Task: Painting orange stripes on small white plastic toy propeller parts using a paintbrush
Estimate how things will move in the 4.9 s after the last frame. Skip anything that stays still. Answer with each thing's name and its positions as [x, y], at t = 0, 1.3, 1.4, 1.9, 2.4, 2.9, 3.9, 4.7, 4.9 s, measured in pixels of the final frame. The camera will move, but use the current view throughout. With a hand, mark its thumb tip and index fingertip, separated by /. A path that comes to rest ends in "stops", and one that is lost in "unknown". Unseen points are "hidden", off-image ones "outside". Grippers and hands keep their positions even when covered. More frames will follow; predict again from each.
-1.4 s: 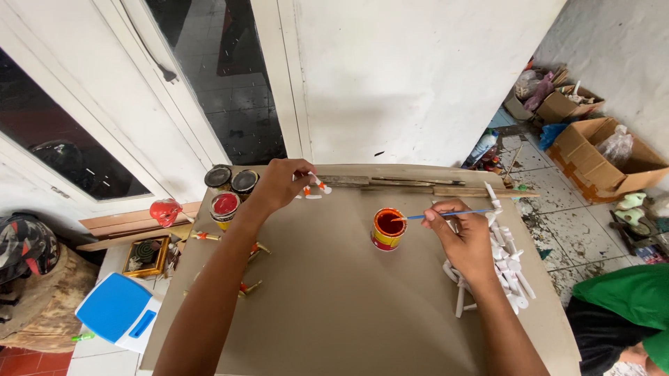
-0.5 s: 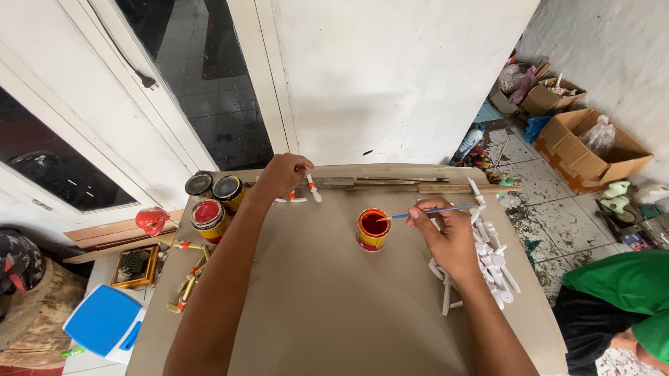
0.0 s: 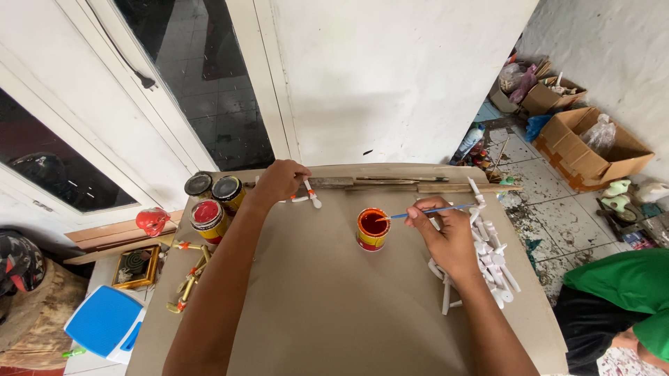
blue paintbrush: [425, 212] [424, 212] [424, 212] [422, 212] [422, 213] [536, 197] [528, 193] [456, 196] [423, 210]
left hand: [305, 178]/[310, 177] [308, 177]/[312, 175] [308, 177]/[312, 175] [308, 177]/[312, 174] [306, 171]/[312, 168] [380, 192]/[390, 188] [444, 243]/[443, 248] [343, 228]/[343, 220] [335, 231]/[332, 225]
right hand: [411, 210]/[411, 215] [410, 211]/[410, 216] [410, 211]/[410, 216] [409, 210]/[409, 216] [408, 210]/[409, 217] [530, 184]/[510, 185] [523, 185]/[511, 187] [450, 191]/[443, 193] [417, 204]/[403, 200]

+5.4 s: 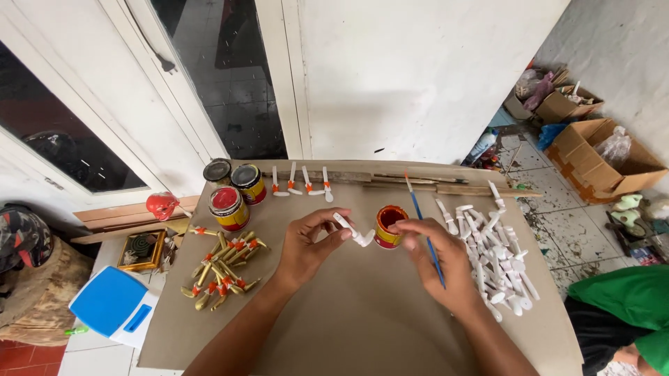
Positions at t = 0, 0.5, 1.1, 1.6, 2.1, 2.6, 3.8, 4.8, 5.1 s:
blue paintbrush: [424, 230] [402, 242] [442, 224] [450, 224] [433, 220] [421, 206] [414, 209] [433, 208] [439, 207]
white L-shaped plastic propeller part: [353, 232] [358, 242] [361, 245] [357, 242] stops
left hand: [352, 233]/[351, 214] [353, 238]/[362, 219] [359, 237]/[365, 223] [353, 233]/[363, 220] stops
right hand: [407, 239]/[396, 223] [374, 269]/[377, 244] [430, 225]/[414, 214] [435, 214]/[422, 222] [417, 214]/[419, 221] [406, 205]/[411, 213] [403, 211]/[403, 210] [423, 208]/[420, 197] [430, 205]/[429, 197]

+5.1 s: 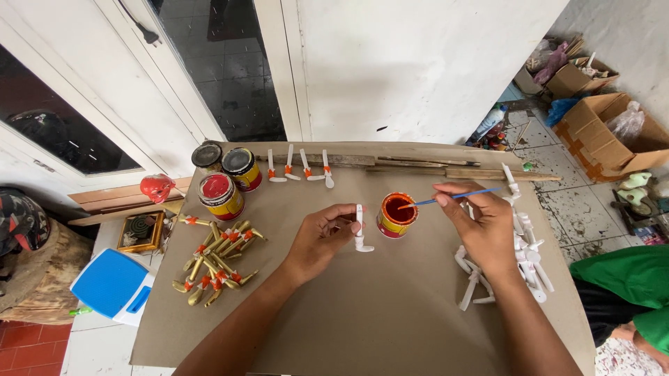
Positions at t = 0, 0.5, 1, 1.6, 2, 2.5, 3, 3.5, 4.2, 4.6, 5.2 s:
blue paintbrush: [447, 198] [449, 195] [454, 196] [449, 197] [445, 198] [450, 200] [457, 201] [458, 203] [456, 226] [453, 243] [440, 255]
left hand: [359, 223]/[364, 210] [359, 224]/[364, 209] [359, 224]/[364, 210] [360, 223]/[363, 210] [359, 224]/[364, 210] [359, 224]/[363, 208] [354, 220]/[357, 206] [349, 216]/[350, 201] [348, 218]/[351, 203] [354, 222]/[357, 208] [355, 229]/[359, 211]
right hand: [438, 197]/[436, 188] [435, 198]/[435, 185] [434, 199]/[435, 190] [430, 202]/[430, 193] [426, 201]/[428, 194] [439, 202]/[444, 198] [452, 199]/[453, 198] [451, 204]/[456, 202] [440, 234]/[459, 220] [425, 253]/[436, 246] [413, 261]/[423, 252]

